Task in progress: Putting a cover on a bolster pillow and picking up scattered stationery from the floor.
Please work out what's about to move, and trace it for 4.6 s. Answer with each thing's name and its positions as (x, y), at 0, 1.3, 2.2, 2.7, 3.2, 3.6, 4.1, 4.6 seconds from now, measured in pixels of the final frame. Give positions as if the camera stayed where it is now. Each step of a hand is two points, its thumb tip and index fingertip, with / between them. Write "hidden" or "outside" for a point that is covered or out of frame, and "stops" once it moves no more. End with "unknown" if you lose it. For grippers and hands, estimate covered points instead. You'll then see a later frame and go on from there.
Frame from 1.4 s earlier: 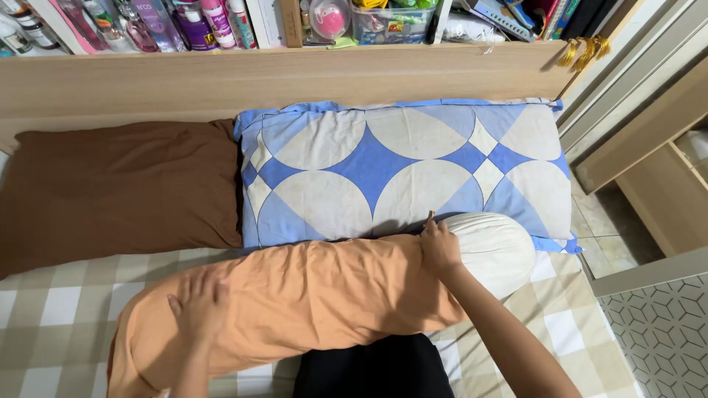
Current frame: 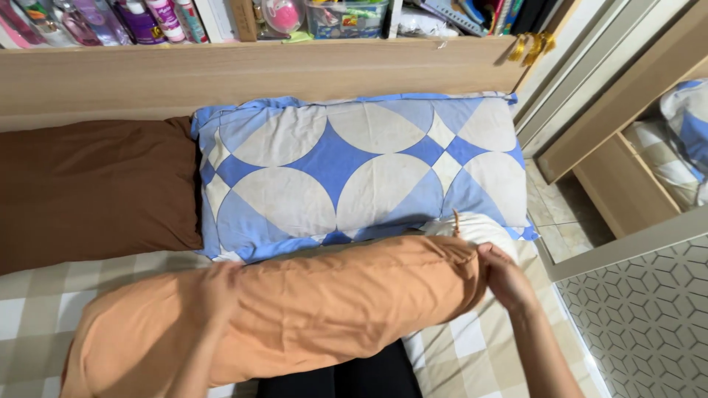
orange bolster cover: (285, 313) (248, 316) (242, 304) (256, 306) (245, 295) (245, 279) (244, 300) (251, 302)
white bolster pillow: (478, 234) (441, 327) (412, 373) (444, 363) (414, 324) (404, 282) (434, 298) (396, 344)
left hand: (237, 273)/(238, 265) (434, 290)/(411, 287) (425, 302)/(424, 301) (427, 353)/(428, 335) (417, 359)/(375, 331) (384, 269)/(353, 263) (382, 279)/(373, 271) (396, 284)/(408, 277)
right hand: (483, 250)/(476, 253) (462, 320)/(459, 289) (402, 351)/(396, 329) (421, 306)/(412, 292) (424, 293)/(411, 294) (429, 301)/(412, 299) (485, 287)/(495, 263) (394, 349)/(393, 305)

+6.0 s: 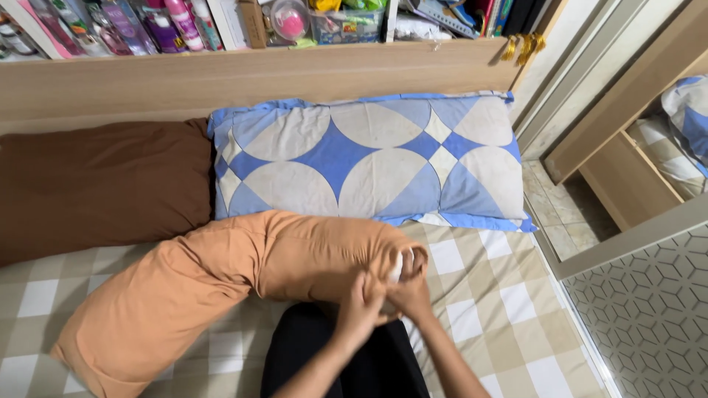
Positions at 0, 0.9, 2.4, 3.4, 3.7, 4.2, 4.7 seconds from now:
orange bolster cover: (241, 254) (238, 269) (202, 263) (191, 274) (191, 278) (260, 286) (252, 274)
white bolster pillow: (398, 266) (377, 225) (357, 282) (334, 272) (352, 265) hidden hidden
left hand: (384, 291)/(380, 277) (312, 194)/(317, 203) (338, 257)/(332, 241) (299, 231)/(307, 223) (334, 262)/(325, 233) (233, 308)/(243, 324) (113, 317)/(128, 298)
right hand: (381, 278)/(403, 249) (449, 243)/(446, 243) (347, 338)/(334, 327) (351, 278)/(366, 263) (364, 276)/(356, 271) (470, 248)/(464, 259) (442, 232)/(440, 231)

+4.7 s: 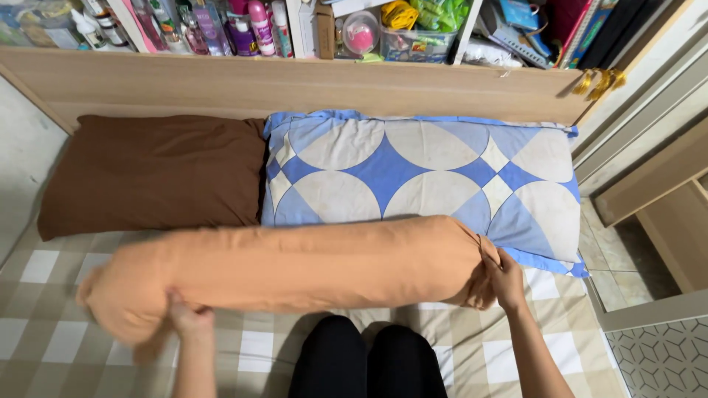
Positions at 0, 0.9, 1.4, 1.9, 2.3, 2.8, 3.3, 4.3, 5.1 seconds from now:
orange bolster cover: (293, 268) (224, 257) (252, 260) (252, 247) (246, 256) (244, 257) (240, 261) (249, 292) (269, 341)
left hand: (166, 288)/(179, 273) (434, 280)/(413, 253) (423, 249)/(423, 246) (416, 242)/(421, 243) (402, 246)/(406, 243) (414, 273)/(416, 252) (425, 308)/(422, 304) (386, 273)/(400, 270) (424, 311)/(418, 307)
right hand: (486, 254)/(484, 253) (427, 285)/(416, 276) (409, 285)/(406, 260) (404, 272)/(401, 262) (403, 291)/(404, 287) (428, 295)/(426, 299) (468, 309)/(468, 327) outside (430, 316)/(440, 321)

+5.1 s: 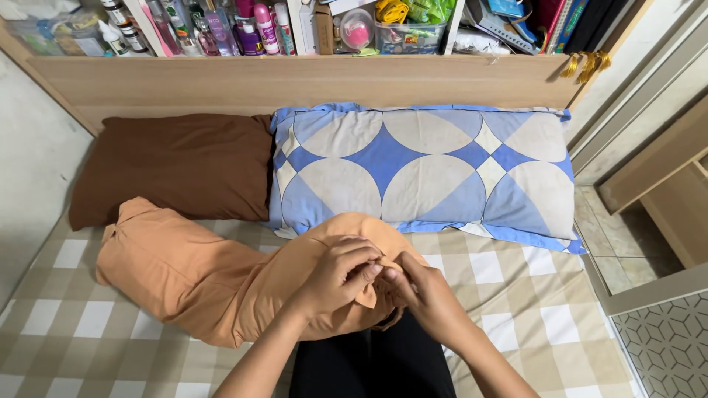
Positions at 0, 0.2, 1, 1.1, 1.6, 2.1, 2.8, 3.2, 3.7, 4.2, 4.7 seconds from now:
orange bolster cover: (246, 292) (247, 293) (230, 290) (228, 285) (237, 288) (237, 292) (237, 292) (240, 294) (240, 294) (246, 294) (241, 298)
left hand: (382, 266)/(378, 265) (389, 288)/(394, 280) (355, 274)/(354, 248) (344, 260)/(348, 247) (343, 248)/(343, 239) (347, 254)/(349, 250) (338, 253)/(347, 249) (348, 271)/(339, 254) (335, 275)/(338, 273) (366, 277)/(355, 260) (352, 258)/(348, 251)
right hand: (389, 272)/(400, 279) (425, 275)/(425, 297) (471, 330)/(478, 335) (438, 322)/(446, 329) (365, 258)/(357, 255) (359, 255)/(359, 250) (362, 279)/(353, 266) (358, 276)/(351, 251) (364, 275)/(361, 259) (367, 252)/(362, 253) (389, 262)/(386, 262)

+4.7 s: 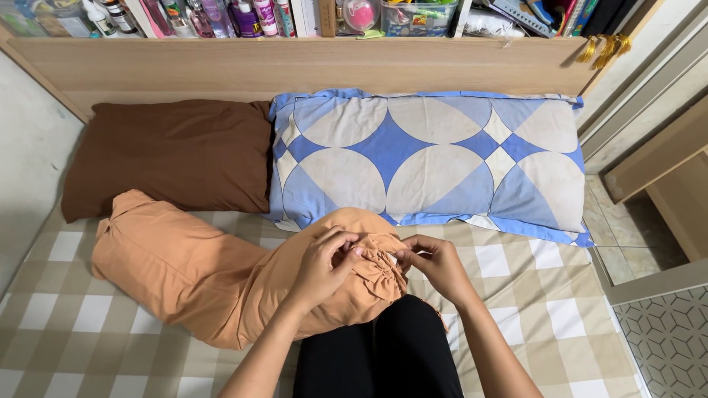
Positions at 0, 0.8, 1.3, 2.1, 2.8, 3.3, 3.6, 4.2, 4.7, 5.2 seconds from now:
left hand: (361, 249)/(357, 243) (371, 248)/(374, 239) (379, 255)/(380, 246) (380, 253)/(378, 244) (378, 259)/(374, 250) (377, 252)/(378, 250) (373, 254)/(385, 252) (394, 260)/(386, 254) (389, 255)/(384, 261) (424, 271)/(417, 259)
right hand: (398, 253)/(396, 253) (388, 256)/(388, 248) (401, 243)/(400, 241) (394, 261)/(390, 255) (399, 254)/(394, 266) (396, 253)/(394, 263) (414, 240)/(407, 251) (409, 225)/(405, 236) (417, 230)/(414, 222) (404, 180)/(392, 163)

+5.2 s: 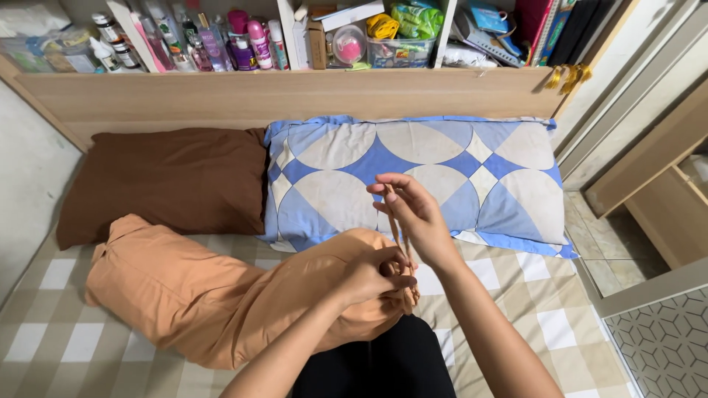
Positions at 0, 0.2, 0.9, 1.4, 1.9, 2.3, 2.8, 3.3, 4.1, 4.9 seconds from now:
left hand: (413, 283)/(406, 272) (413, 275)/(402, 269) (349, 277)/(355, 274) (355, 294)/(358, 289) (351, 269)/(356, 247) (360, 278)/(356, 259) (373, 279)/(375, 273) (364, 257)/(364, 264) (363, 265)/(363, 253) (369, 284)/(361, 258)
right hand: (389, 195)/(378, 180) (395, 195)/(385, 173) (387, 284)/(383, 275) (363, 280)/(351, 270) (371, 282)/(379, 267) (370, 282)/(362, 272) (409, 243)/(407, 241) (407, 269)/(408, 255) (383, 273)/(384, 262) (380, 281)/(383, 276)

